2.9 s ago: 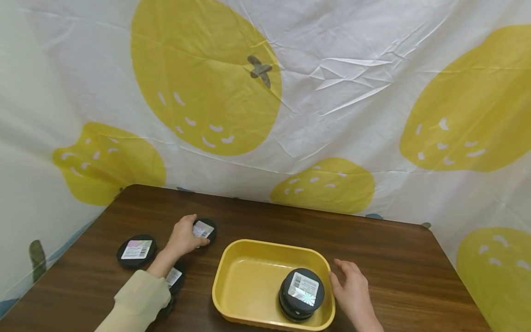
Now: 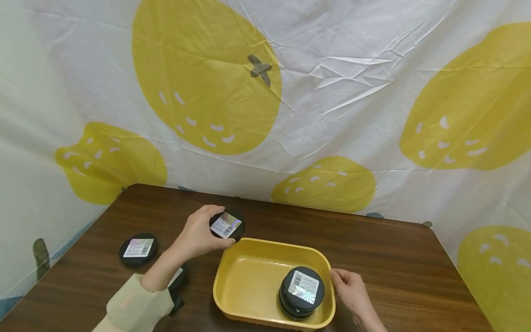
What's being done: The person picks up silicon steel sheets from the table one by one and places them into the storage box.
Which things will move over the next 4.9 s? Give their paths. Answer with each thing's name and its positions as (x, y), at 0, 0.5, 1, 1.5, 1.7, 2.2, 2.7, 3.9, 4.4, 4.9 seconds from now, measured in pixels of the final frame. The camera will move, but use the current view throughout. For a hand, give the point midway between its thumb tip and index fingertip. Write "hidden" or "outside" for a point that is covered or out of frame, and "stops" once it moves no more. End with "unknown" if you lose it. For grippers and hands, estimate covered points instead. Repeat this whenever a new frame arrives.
round black case with white label: (227, 226) (226, 226) (230, 227) (234, 230) (235, 231) (240, 236) (244, 240) (253, 256) (253, 261) (254, 266)
left hand: (227, 219) (228, 221) (230, 222) (234, 226) (236, 227) (240, 231) (244, 235) (252, 249) (253, 254) (254, 259)

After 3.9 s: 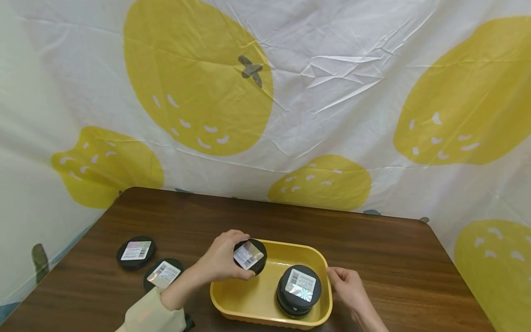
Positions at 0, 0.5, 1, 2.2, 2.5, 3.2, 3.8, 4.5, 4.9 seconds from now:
round black case with white label: (249, 255) (250, 260) (251, 265) (253, 272) (253, 273) (253, 278) (254, 280) stops
left hand: (249, 249) (249, 254) (251, 258) (252, 263) (252, 265) (253, 270) (254, 272) (254, 276) (252, 277)

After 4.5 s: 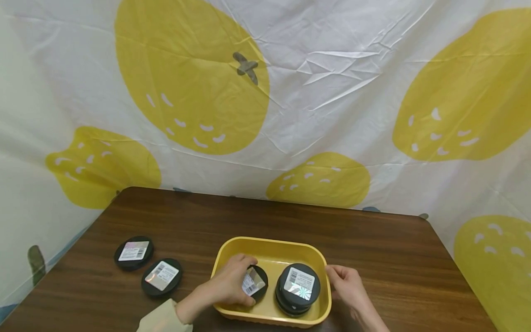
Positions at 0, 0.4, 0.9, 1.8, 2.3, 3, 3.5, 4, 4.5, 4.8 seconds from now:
left hand: (252, 275) (251, 276) (251, 277) (254, 266) (245, 253) (231, 246) (219, 243) (210, 244) (197, 245) (192, 246)

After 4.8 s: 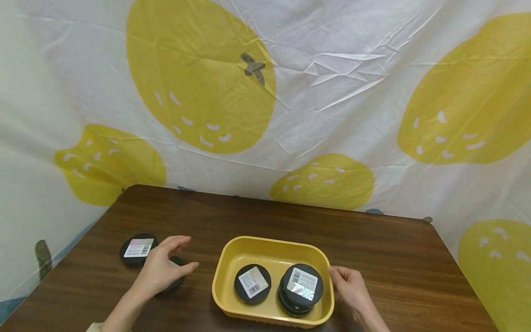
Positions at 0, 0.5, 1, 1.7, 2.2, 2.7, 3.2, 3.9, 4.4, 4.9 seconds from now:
round black case with white label: (171, 277) (171, 277) (171, 277) (171, 277) (171, 277) (171, 277) (169, 274) (172, 269) (186, 263) (198, 255)
left hand: (197, 245) (189, 249) (180, 255) (175, 259) (173, 262) (169, 266) (169, 268) (173, 264) (187, 258) (197, 249)

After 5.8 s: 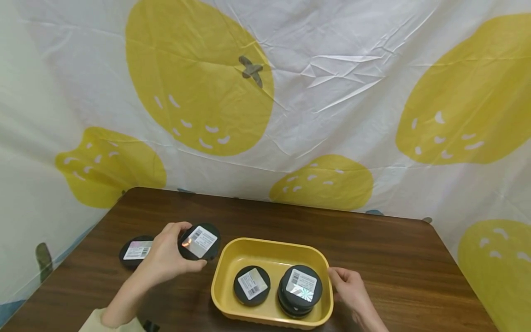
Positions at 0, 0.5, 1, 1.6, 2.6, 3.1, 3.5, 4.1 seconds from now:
round black case with white label: (199, 243) (207, 235) (211, 236) (219, 239) (224, 241) (228, 244) (232, 246) (237, 251)
left hand: (200, 238) (207, 231) (210, 231) (217, 233) (221, 236) (225, 238) (229, 241) (234, 245)

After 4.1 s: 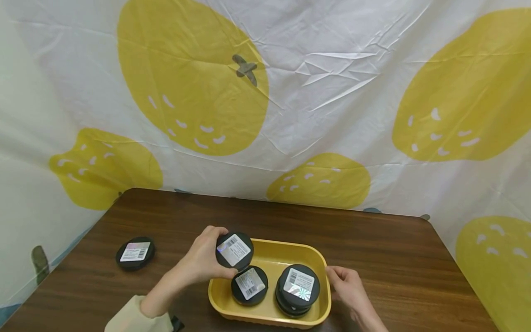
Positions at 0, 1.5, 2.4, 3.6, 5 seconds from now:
round black case with white label: (234, 251) (247, 267) (250, 273) stops
left hand: (231, 245) (243, 260) (245, 266) (246, 267) (242, 254)

